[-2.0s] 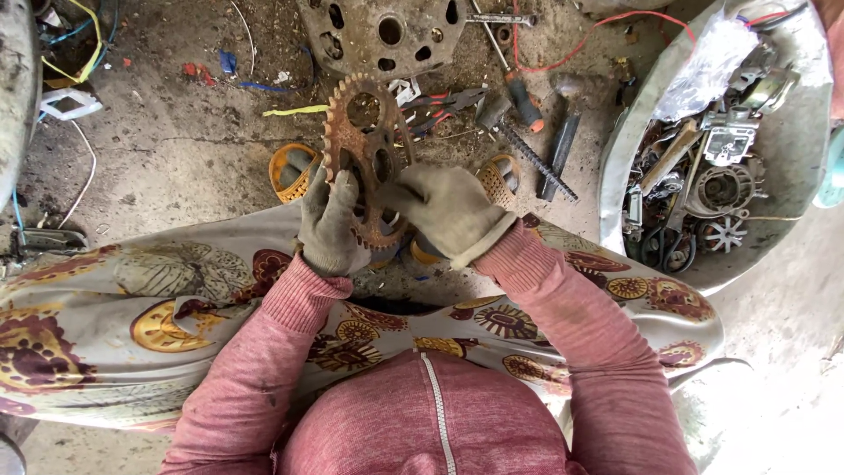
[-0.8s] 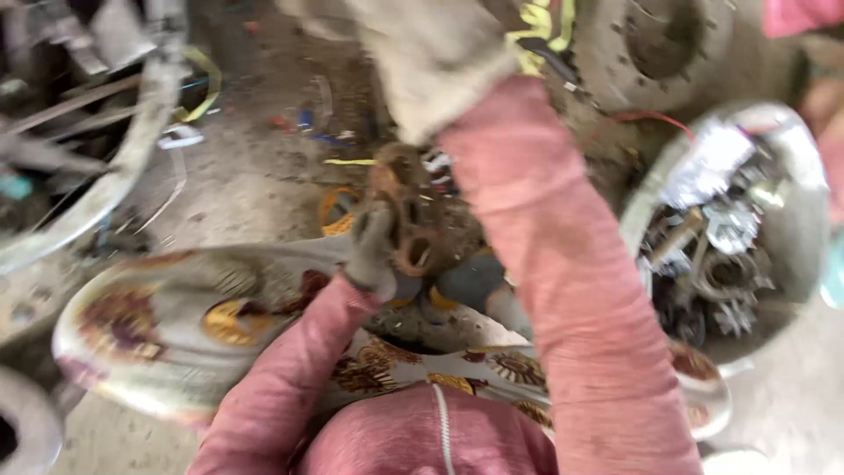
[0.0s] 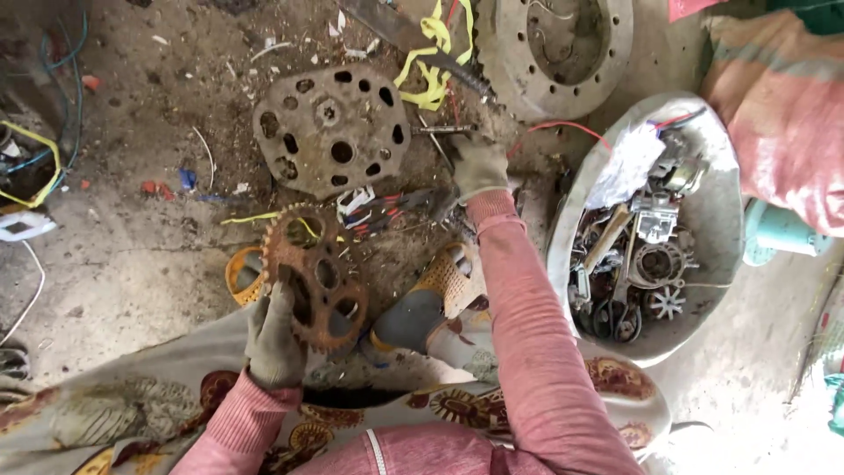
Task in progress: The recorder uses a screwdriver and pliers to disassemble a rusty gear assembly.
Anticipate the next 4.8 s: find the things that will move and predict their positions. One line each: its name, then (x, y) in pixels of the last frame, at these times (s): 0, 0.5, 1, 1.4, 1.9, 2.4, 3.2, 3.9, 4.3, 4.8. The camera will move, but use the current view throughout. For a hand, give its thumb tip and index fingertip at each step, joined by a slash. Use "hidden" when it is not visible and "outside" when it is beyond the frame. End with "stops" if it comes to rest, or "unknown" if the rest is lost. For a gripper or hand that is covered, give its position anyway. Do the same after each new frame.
rusty sprocket gear: (314, 274) (319, 277) (282, 276) (321, 282) (313, 265) (345, 274) (344, 270) (328, 269) (318, 258) (314, 257)
slim steel socket wrench: (446, 129) (446, 129) (446, 129) (446, 129) (458, 140) (399, 278) (374, 304) (375, 300) (365, 292) (354, 295)
left hand: (277, 289)/(301, 269) (293, 275)/(301, 263) (259, 285)/(274, 260) (294, 289)/(306, 272) (300, 282)/(298, 263) (320, 243)/(315, 225) (335, 276)/(312, 239) (317, 274)/(299, 251) (305, 282)/(300, 271) (291, 265)/(293, 258)
right hand: (465, 149)/(454, 134) (359, 64)/(355, 53) (425, 79)/(414, 65) (456, 143)/(451, 123) (471, 155)/(474, 138) (413, 305)/(398, 291) (391, 341)/(386, 329) (382, 338)/(387, 316) (379, 340)/(382, 309) (360, 344)/(367, 308)

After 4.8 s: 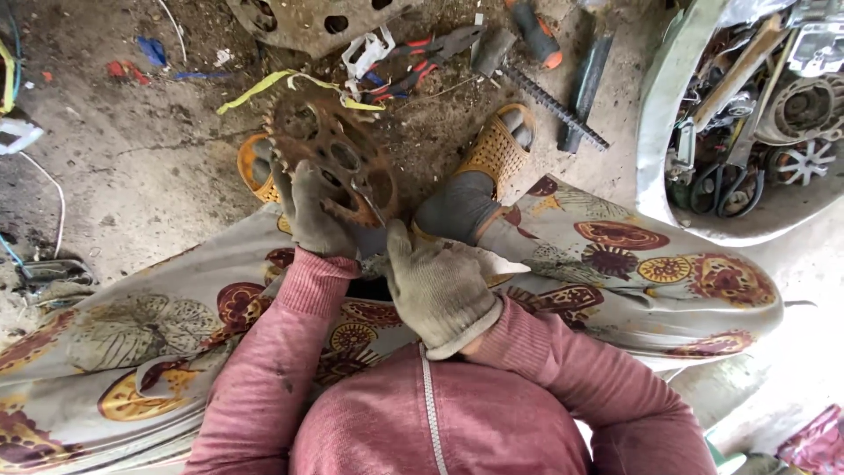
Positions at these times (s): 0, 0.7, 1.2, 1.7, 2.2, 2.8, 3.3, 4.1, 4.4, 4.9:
rusty sprocket gear: (332, 158) (333, 159) (307, 144) (343, 141) (352, 136) (348, 140) (341, 124) (338, 115) (351, 106) (356, 114)
slim steel socket wrench: (377, 214) (370, 212) (365, 186) (374, 210) (374, 194) (377, 232) (343, 267) (330, 282) stops
hammer with rebar handle: (538, 92) (538, 92) (538, 92) (538, 92) (538, 92) (538, 92) (538, 92) (487, 154) (417, 252) (410, 232)
left hand: (305, 173)/(308, 162) (298, 171)/(306, 154) (274, 153)/(292, 127) (317, 115)/(323, 105) (318, 83)/(322, 83) (323, 112)/(330, 91) (359, 180)/(322, 127) (360, 177)/(337, 131) (362, 176)/(349, 135) (362, 176)/(347, 131)
right hand: (393, 268)/(399, 224) (399, 265)/(392, 218) (398, 287)/(387, 230) (385, 291)/(390, 234) (361, 250)/(384, 223) (359, 289)/(366, 262) (350, 276)/(349, 260) (457, 193)/(452, 180) (382, 291)/(387, 279) (373, 268)/(385, 252)

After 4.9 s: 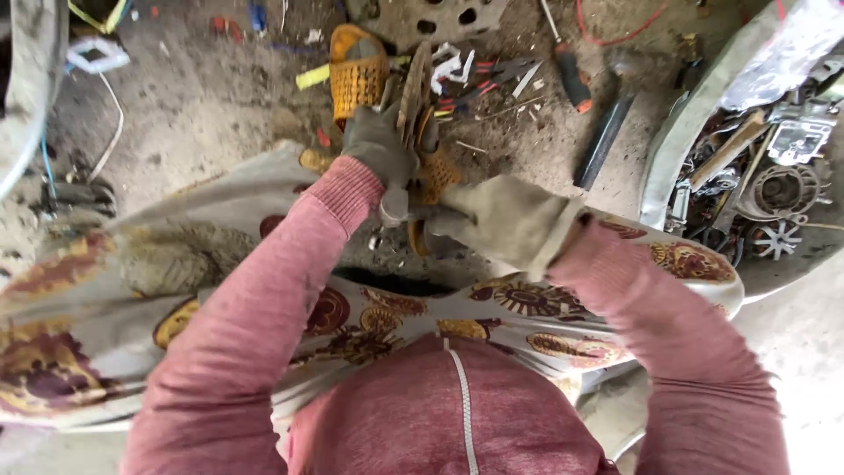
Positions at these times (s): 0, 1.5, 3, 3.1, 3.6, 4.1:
rusty sprocket gear: (415, 100) (410, 100) (420, 78) (423, 103) (426, 98) (420, 91)
hammer with rebar handle: (446, 214) (430, 246) (454, 241) (447, 234) (467, 275) (479, 264)
left hand: (407, 156)/(400, 114) (407, 146)/(412, 101) (412, 154)/(419, 119) (414, 149)/(416, 106) (423, 171)/(422, 113) (426, 148)/(409, 58)
right hand: (436, 220)/(439, 215) (428, 244)/(452, 229) (439, 237)/(456, 235) (433, 245)/(448, 231) (462, 281)/(478, 255) (478, 268)/(491, 240)

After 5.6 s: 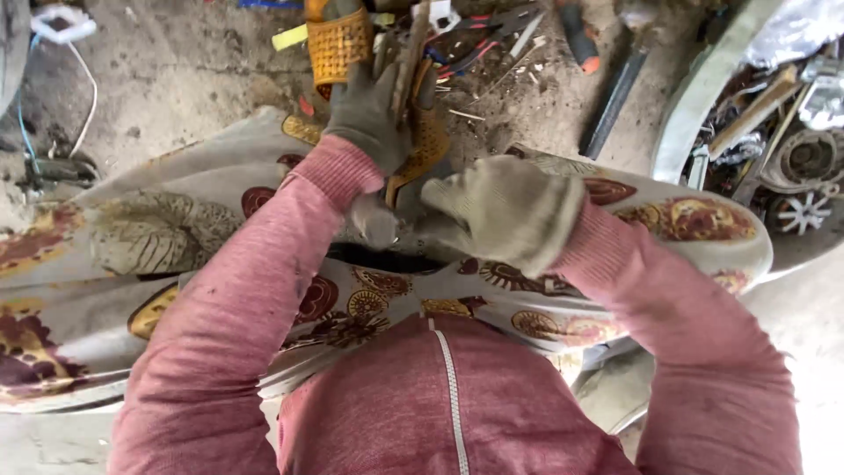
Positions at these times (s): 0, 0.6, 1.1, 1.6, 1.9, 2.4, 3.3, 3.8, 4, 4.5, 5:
rusty sprocket gear: (410, 66) (408, 77) (407, 95) (409, 101) (403, 125) (418, 96) (406, 92) (400, 97) (395, 99) (396, 94) (421, 124)
hammer with rebar handle: (429, 230) (436, 251) (441, 231) (438, 227) (437, 227) (450, 212) (536, 242) (512, 255) (507, 242) (486, 190) (558, 160)
left hand: (411, 127)/(419, 68) (405, 144)/(404, 86) (418, 139)/(416, 85) (420, 145)/(407, 79) (412, 159)/(401, 103) (395, 144)/(406, 108) (400, 114)/(377, 84) (416, 127)/(386, 92) (408, 132)/(383, 91) (412, 112)/(386, 93) (427, 98)/(465, 75)
right hand: (425, 238)/(441, 220) (437, 237)/(450, 219) (431, 248)/(443, 217) (464, 242)/(459, 219) (452, 236)/(456, 209) (449, 233)/(453, 215) (526, 229)/(514, 221) (496, 214)/(485, 211) (491, 202)/(481, 197) (471, 209)/(458, 186) (542, 166)/(523, 174)

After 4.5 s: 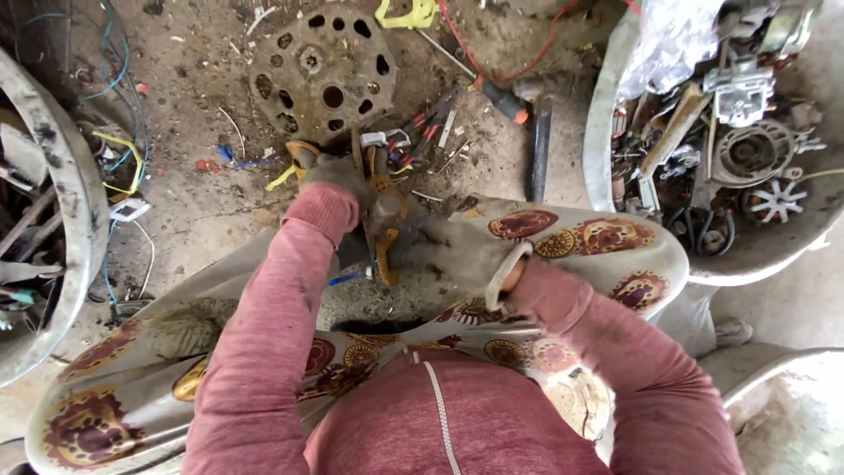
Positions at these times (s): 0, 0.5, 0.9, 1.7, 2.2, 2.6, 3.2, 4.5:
rusty sprocket gear: (361, 182) (372, 199) (384, 205) (379, 185) (382, 180) (381, 179) (378, 169) (383, 179)
hammer with rebar handle: (429, 235) (484, 201) (495, 230) (462, 240) (521, 178) (471, 211) (469, 200) (472, 217)
left hand: (374, 191)/(356, 183) (372, 179)/(396, 155) (379, 183)/(377, 180) (366, 190)/(374, 185) (380, 193)/(379, 186) (387, 194)/(374, 191) (393, 191)/(384, 189) (383, 183)/(374, 186)
right hand: (413, 253)/(410, 238) (461, 205)/(455, 215) (467, 224)/(471, 233) (434, 208)/(440, 221) (448, 184)/(452, 200) (404, 188)/(401, 195) (433, 193)/(431, 193) (435, 233)/(458, 237)

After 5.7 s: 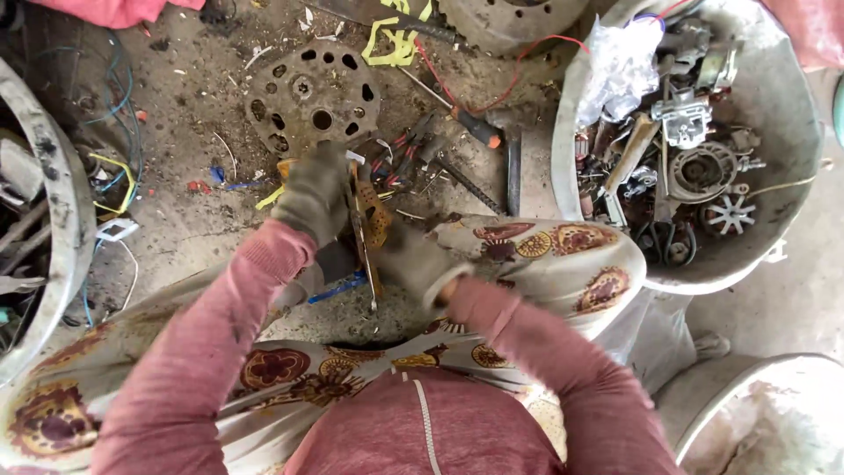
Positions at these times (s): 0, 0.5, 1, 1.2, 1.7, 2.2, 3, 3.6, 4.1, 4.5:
rusty sprocket gear: (356, 218) (358, 210) (332, 209) (331, 198) (336, 203) (334, 224) (298, 159) (319, 161) (359, 171) (365, 180)
slim steel socket wrench: (369, 274) (365, 240) (341, 261) (342, 250) (355, 202) (330, 192) (333, 230) (353, 172) (379, 150) (333, 162)
left hand: (355, 203)/(360, 168) (359, 187)/(342, 176) (320, 194)/(321, 193) (312, 189)/(309, 191) (308, 203)/(318, 204) (325, 207)/(312, 191) (249, 182)/(269, 139) (299, 190)/(300, 162) (324, 184)/(327, 177) (339, 171)/(350, 167)
right hand: (373, 253)/(394, 229) (368, 285)/(371, 281) (354, 331)/(344, 309) (345, 305)/(364, 278) (378, 188)/(370, 177) (348, 149)/(336, 133) (340, 293)/(332, 293) (396, 105)/(377, 155) (395, 120)/(386, 88) (309, 101)/(331, 113)

